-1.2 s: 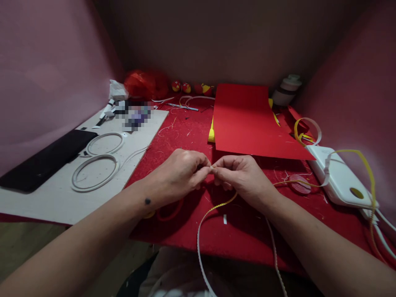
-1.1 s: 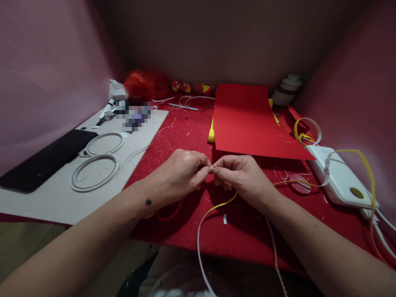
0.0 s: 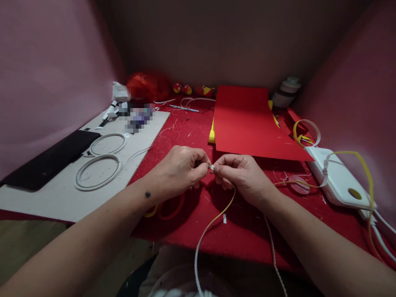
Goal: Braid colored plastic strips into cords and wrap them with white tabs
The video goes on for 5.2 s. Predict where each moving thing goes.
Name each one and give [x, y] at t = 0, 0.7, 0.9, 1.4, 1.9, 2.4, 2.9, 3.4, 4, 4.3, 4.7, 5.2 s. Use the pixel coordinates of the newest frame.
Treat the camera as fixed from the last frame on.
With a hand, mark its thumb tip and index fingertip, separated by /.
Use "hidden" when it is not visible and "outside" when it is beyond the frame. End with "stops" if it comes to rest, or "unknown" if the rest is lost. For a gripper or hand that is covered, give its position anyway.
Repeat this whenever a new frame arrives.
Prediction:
long yellow plastic strip: [222, 213] [223, 208] [226, 203] [226, 192] [229, 198] [228, 200] [228, 199] [228, 199] [228, 198] [224, 195] [222, 186] [218, 181]
short curled yellow plastic strip: [306, 128] [306, 128] [306, 128] [306, 128] [306, 128] [306, 128] [306, 128] [306, 128] [306, 128] [306, 128] [306, 128] [336, 109]
left hand: [206, 166]/[209, 173] [142, 240]/[132, 260] unknown
right hand: [212, 168]/[217, 177] [215, 164]/[218, 168] [212, 164]/[213, 168] [216, 156]/[219, 161] [217, 160]/[217, 165] [214, 163]/[214, 169] [215, 163]/[216, 168] [216, 162]/[216, 168] [217, 163]/[217, 166] [214, 163]/[218, 166] [208, 158]/[215, 162] [203, 153]/[210, 157]

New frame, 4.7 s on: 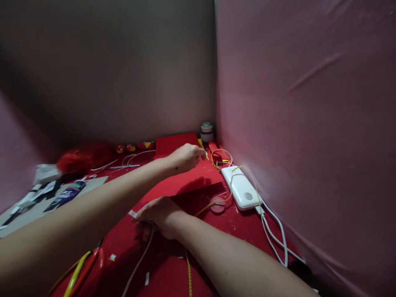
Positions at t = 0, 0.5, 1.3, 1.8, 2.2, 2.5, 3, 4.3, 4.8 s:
long yellow plastic strip: [148, 243] [148, 238] [141, 257] [133, 262] [129, 268] [123, 275] [129, 267] [141, 267] [140, 265]
short curled yellow plastic strip: [220, 154] [226, 142] [103, 174] [109, 198] [108, 207] [107, 221] [99, 262] [47, 209] [73, 212]
left hand: [198, 159]/[204, 161] [211, 151]/[211, 154] [99, 207]/[100, 211] [101, 236]/[112, 232] [113, 244]/[114, 242] [119, 246]/[128, 246] [121, 236]/[121, 244] [38, 189]/[73, 181] [122, 226]/[118, 237]
right hand: [131, 219]/[137, 220] [126, 216]/[135, 216] [134, 214]/[138, 214] [134, 214]/[135, 214] [131, 220]/[133, 219] [124, 228]/[125, 230] [132, 220]/[134, 220] [129, 224]/[136, 226] [128, 230]/[135, 231]

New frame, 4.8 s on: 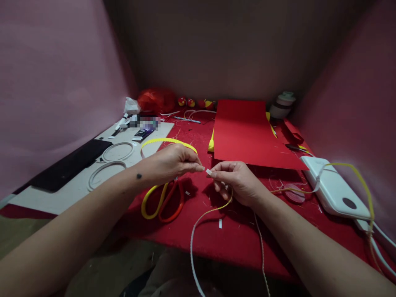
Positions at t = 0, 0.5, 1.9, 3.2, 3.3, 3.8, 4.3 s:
short curled yellow plastic strip: [168, 140] [174, 146] [183, 151] [180, 166] [180, 166] [183, 158] [183, 158]
left hand: [204, 169]/[196, 175] [203, 175]/[202, 180] [206, 180]/[205, 181] [209, 182]/[201, 185] [209, 182]/[201, 185] [204, 182]/[201, 187] [202, 181]/[202, 184]
right hand: [209, 174]/[212, 178] [208, 179]/[208, 183] [211, 185]/[211, 187] [208, 186]/[208, 188] [207, 185]/[208, 189] [207, 183]/[208, 188] [205, 182]/[210, 190]

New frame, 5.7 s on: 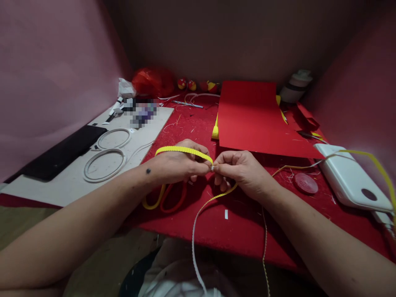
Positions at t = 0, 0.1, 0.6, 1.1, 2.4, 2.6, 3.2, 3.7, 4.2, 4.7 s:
long yellow plastic strip: [222, 195] [223, 196] [227, 191] [307, 196] outside [360, 139] [359, 162] [350, 145] [331, 146] [329, 131]
short curled yellow plastic strip: [184, 149] [184, 148] [185, 126] [221, 81] [259, 25] [281, 47] [253, 84] [228, 124] [231, 130] [237, 143]
scissors with yellow and red handles: [165, 195] [165, 195] [165, 195] [164, 188] [153, 147] stops
large red paper sheet: [255, 119] [255, 119] [255, 119] [255, 119] [255, 119] [255, 119] [257, 113] [258, 97] [253, 102] [256, 104]
left hand: [210, 170]/[208, 173] [209, 170]/[208, 173] [210, 162]/[208, 161] [170, 176]/[169, 169] [206, 62]/[200, 80] [242, 79]/[230, 95] [242, 96]/[231, 112] [231, 128]/[223, 138] [216, 129]/[208, 141] [254, 127]/[257, 127]
right hand: [212, 168]/[216, 173] [211, 168]/[214, 172] [214, 156]/[216, 165] [280, 96]/[271, 104] outside outside/[377, 2] [243, 155]/[233, 151] [248, 136]/[238, 113] [255, 135]/[246, 125] unknown

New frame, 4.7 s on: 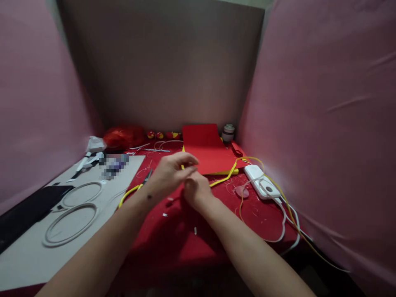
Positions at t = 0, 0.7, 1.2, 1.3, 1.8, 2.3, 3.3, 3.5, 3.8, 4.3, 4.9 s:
long yellow plastic strip: [237, 161] [236, 153] [228, 166] [236, 164] [235, 163] [245, 168] [242, 176] stops
short curled yellow plastic strip: [196, 176] [203, 184] [179, 178] [183, 173] [188, 176] [186, 184] [185, 176] [186, 176] [186, 176] stops
left hand: [198, 166]/[200, 166] [228, 146]/[227, 150] [198, 155]/[199, 154] [186, 151]/[184, 153] [185, 182]/[181, 185] [184, 187]/[185, 185] [180, 178]/[181, 179] [182, 177]/[184, 177] [183, 178]/[185, 179] [184, 178]/[186, 180] [184, 181]/[185, 185]

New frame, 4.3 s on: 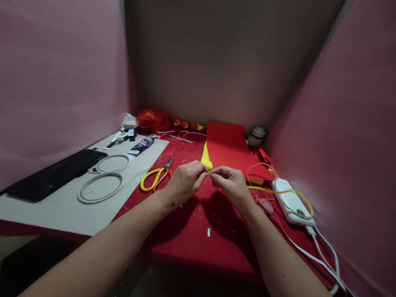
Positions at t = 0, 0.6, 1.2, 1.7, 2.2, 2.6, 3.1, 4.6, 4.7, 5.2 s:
short curled yellow plastic strip: [209, 173] [208, 174] [207, 179] [205, 182] [208, 178] [207, 175] [207, 175] [208, 176] [211, 176] [213, 178]
left hand: [207, 173]/[208, 176] [207, 176]/[207, 181] [207, 181]/[202, 183] [206, 184]/[198, 189] [209, 177]/[202, 186] [204, 175]/[204, 176] [205, 176]/[206, 179] [207, 179]/[206, 181] [211, 178]/[208, 181] [216, 180]/[210, 184]
right hand: [210, 175]/[210, 177] [207, 176]/[210, 177] [207, 181]/[208, 182] [204, 183]/[203, 183] [208, 179]/[209, 180] [207, 178]/[210, 179] [207, 176]/[211, 178] [207, 175]/[210, 180] [210, 175]/[213, 179] [213, 178]/[213, 179]

